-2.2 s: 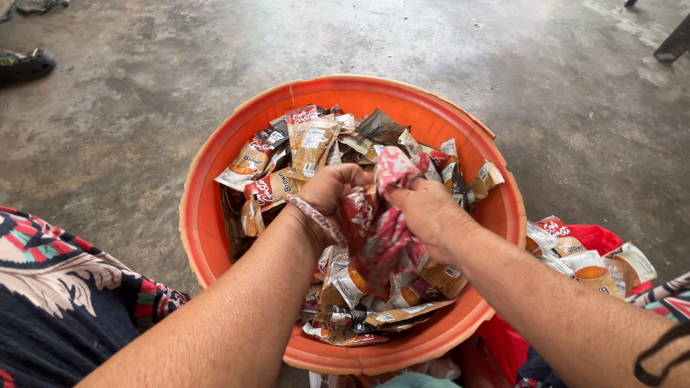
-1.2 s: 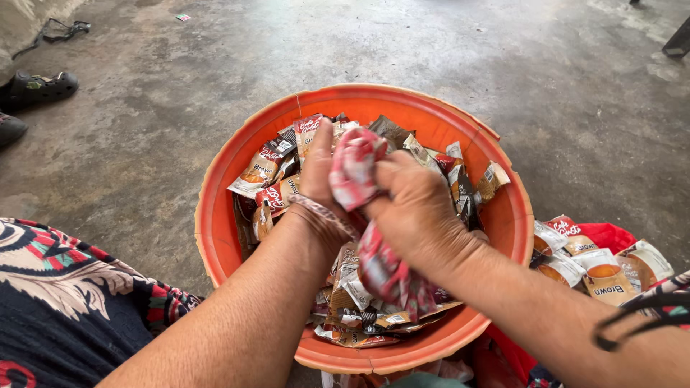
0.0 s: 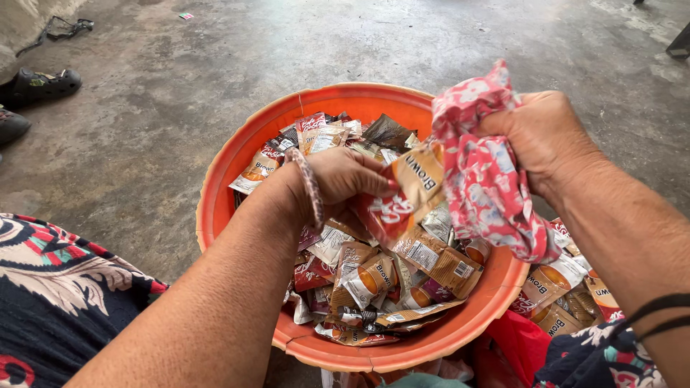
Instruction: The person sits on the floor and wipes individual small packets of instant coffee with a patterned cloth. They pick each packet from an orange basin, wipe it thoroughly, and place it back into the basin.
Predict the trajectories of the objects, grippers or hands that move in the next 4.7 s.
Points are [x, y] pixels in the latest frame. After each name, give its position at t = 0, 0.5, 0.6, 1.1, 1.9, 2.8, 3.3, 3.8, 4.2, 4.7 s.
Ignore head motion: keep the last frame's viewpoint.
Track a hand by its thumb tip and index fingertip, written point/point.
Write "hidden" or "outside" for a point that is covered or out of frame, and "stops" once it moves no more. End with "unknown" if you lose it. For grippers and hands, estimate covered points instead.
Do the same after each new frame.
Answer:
pink floral cloth: [483, 167] [457, 164] [452, 166] [517, 79] [379, 161] [441, 146] [423, 156] [367, 172] [420, 148] [345, 201]
red and brown coffee packet: [403, 192] [365, 156] [363, 158] [374, 163] hidden [389, 165] [382, 180] [381, 174] [380, 170] [376, 171]
left hand: [394, 190]/[402, 191] [306, 107]/[370, 124] [291, 92]/[388, 116] [306, 95]/[396, 122] [315, 78]/[392, 96] [347, 87]/[422, 126] [352, 105]/[427, 129] [329, 87]/[393, 112] [345, 98]/[426, 124] [302, 126]/[387, 151]
right hand: [479, 130]/[477, 126] [461, 126]/[458, 121] [461, 124]/[459, 121] [595, 20]/[552, 19] [388, 176]/[382, 148] [439, 145]/[439, 141] [424, 153]/[420, 144] [366, 184]/[349, 160] [415, 159]/[405, 140] [335, 223]/[315, 198]

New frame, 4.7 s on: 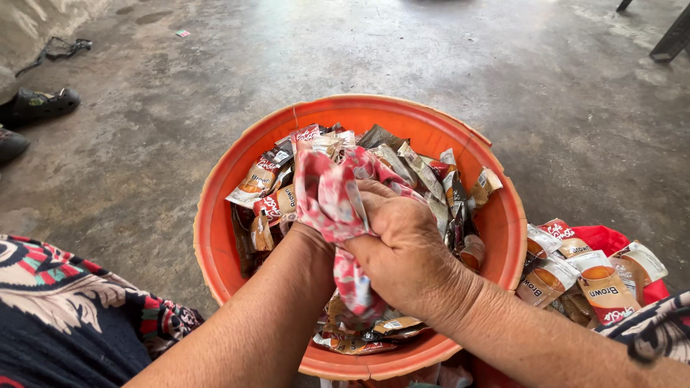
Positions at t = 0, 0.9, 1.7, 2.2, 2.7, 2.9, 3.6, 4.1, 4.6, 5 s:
pink floral cloth: [341, 210] [412, 172] [382, 189] [399, 179] [408, 182] [406, 180] [466, 224] [459, 164] [483, 137] [382, 180]
red and brown coffee packet: [371, 180] [364, 181] [368, 186] [371, 189] [379, 194] [377, 198] [399, 190] [412, 158] [386, 179] [382, 181]
left hand: [299, 138]/[381, 161] [329, 121]/[390, 126] [344, 135]/[383, 139] [352, 132]/[392, 146] [368, 138]/[405, 150] [372, 133]/[400, 141] [388, 140]/[427, 171] [370, 140]/[393, 167] [348, 125]/[413, 146] [340, 119]/[393, 134]
right hand: [331, 232]/[312, 208] [413, 180]/[400, 164] [378, 202]/[365, 185] [407, 200]/[393, 182] [415, 204]/[408, 203] [416, 192]/[407, 175] [449, 177]/[438, 171] [454, 147]/[455, 148] [508, 77]/[488, 90] [382, 199]/[378, 176]

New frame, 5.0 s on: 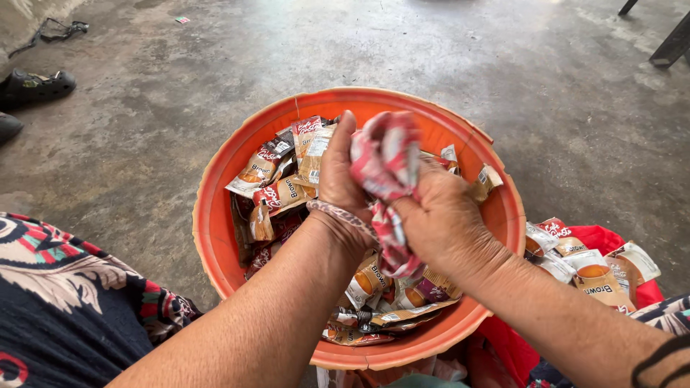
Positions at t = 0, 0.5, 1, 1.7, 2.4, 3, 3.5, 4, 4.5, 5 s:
pink floral cloth: [388, 172] [416, 162] [422, 153] [387, 170] [440, 166] [426, 159] [395, 173] [398, 169] [451, 207] [435, 193]
red and brown coffee packet: [387, 173] [382, 176] [387, 174] [383, 205] [378, 235] [395, 243] [390, 250] [392, 251] [391, 212] hidden
left hand: [348, 109]/[401, 126] [348, 115]/[425, 141] [351, 115]/[435, 143] [350, 111]/[416, 128] [408, 154]/[447, 168] [421, 178]/[433, 157] [365, 106]/[406, 124] [368, 106]/[399, 124] [401, 137]/[414, 145] [417, 128]/[458, 152]
right hand: [387, 191]/[384, 168] [413, 178]/[405, 164] [412, 153]/[412, 132] [385, 192]/[383, 176] [437, 153]/[435, 150] [427, 164]/[430, 155] [393, 190]/[388, 167] [393, 177]/[392, 161] [448, 151]/[430, 160] [428, 134]/[427, 138]

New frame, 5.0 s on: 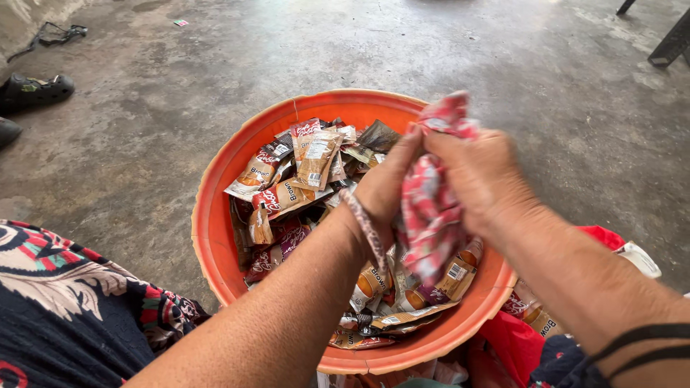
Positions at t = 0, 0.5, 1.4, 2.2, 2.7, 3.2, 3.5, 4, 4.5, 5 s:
pink floral cloth: [433, 194] [405, 220] [381, 185] [369, 175] [414, 192] [458, 164] [457, 141] [473, 140] [401, 119] [358, 162]
red and brown coffee packet: hidden hidden [389, 271] [378, 257] [378, 254] [388, 205] [386, 202] [394, 167] [355, 116] [320, 109]
left hand: [414, 129]/[456, 152] [374, 164]/[430, 187] [353, 148]/[408, 173] [352, 126]/[394, 135] [394, 149]/[427, 183] [398, 156]/[415, 168] [407, 154]/[426, 158] [383, 119]/[407, 126] [378, 113]/[410, 119] [342, 114]/[373, 116]
right hand: [426, 134]/[425, 138] [400, 184]/[411, 186] [375, 200]/[367, 190] [381, 200]/[362, 183] [410, 185]/[403, 173] [468, 139]/[465, 134] [463, 114]/[453, 122] [487, 112]/[481, 105] [406, 153]/[394, 136] [365, 202]/[344, 180]

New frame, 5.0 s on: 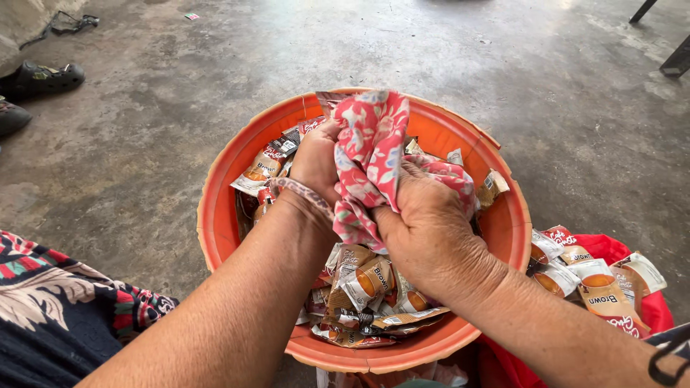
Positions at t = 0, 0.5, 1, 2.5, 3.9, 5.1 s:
pink floral cloth: [372, 162] [427, 186] [420, 194] [437, 209] [494, 175] [506, 99]
red and brown coffee packet: [332, 106] [381, 129] [372, 113] [431, 133] [419, 171] [411, 217]
left hand: [354, 111]/[386, 115] [368, 102]/[400, 111] [362, 97]/[388, 102] [418, 159]/[424, 166] [394, 149]/[414, 158] [391, 190]/[420, 211]
right hand: [376, 203]/[356, 179] [448, 157]/[441, 147] [435, 147]/[410, 141] [452, 149]/[445, 137] [505, 133]/[511, 122] [536, 64]/[507, 64]

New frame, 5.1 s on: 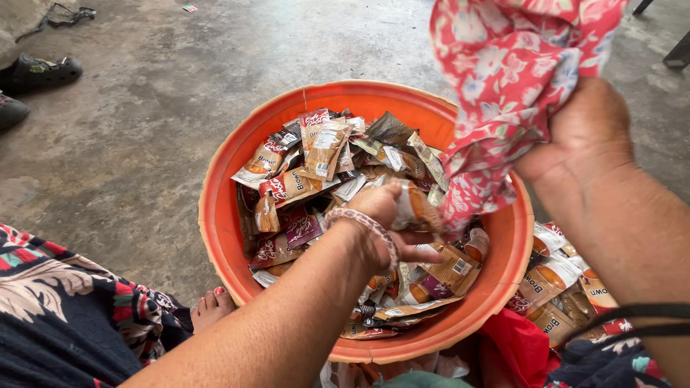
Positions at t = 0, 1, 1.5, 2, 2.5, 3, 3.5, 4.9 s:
pink floral cloth: [512, 86] [469, 119] [418, 145] [403, 139] [417, 155] [457, 190] [597, 193] [430, 265]
red and brown coffee packet: [415, 207] [433, 133] hidden hidden hidden [431, 216] [557, 185] [553, 219]
left hand: [395, 180]/[424, 201] [391, 80]/[442, 105] [396, 103]/[424, 109] [395, 109]/[427, 123] [406, 138]/[436, 153] [433, 188]/[433, 194] [561, 211]/[540, 185] [331, 261]/[309, 232]
right hand: [544, 50]/[514, 51] [475, 122]/[474, 111] [427, 152]/[428, 120] [411, 164]/[415, 139] [412, 163]/[414, 144] [463, 211]/[458, 188] [599, 200]/[612, 187] [432, 268]/[441, 254]

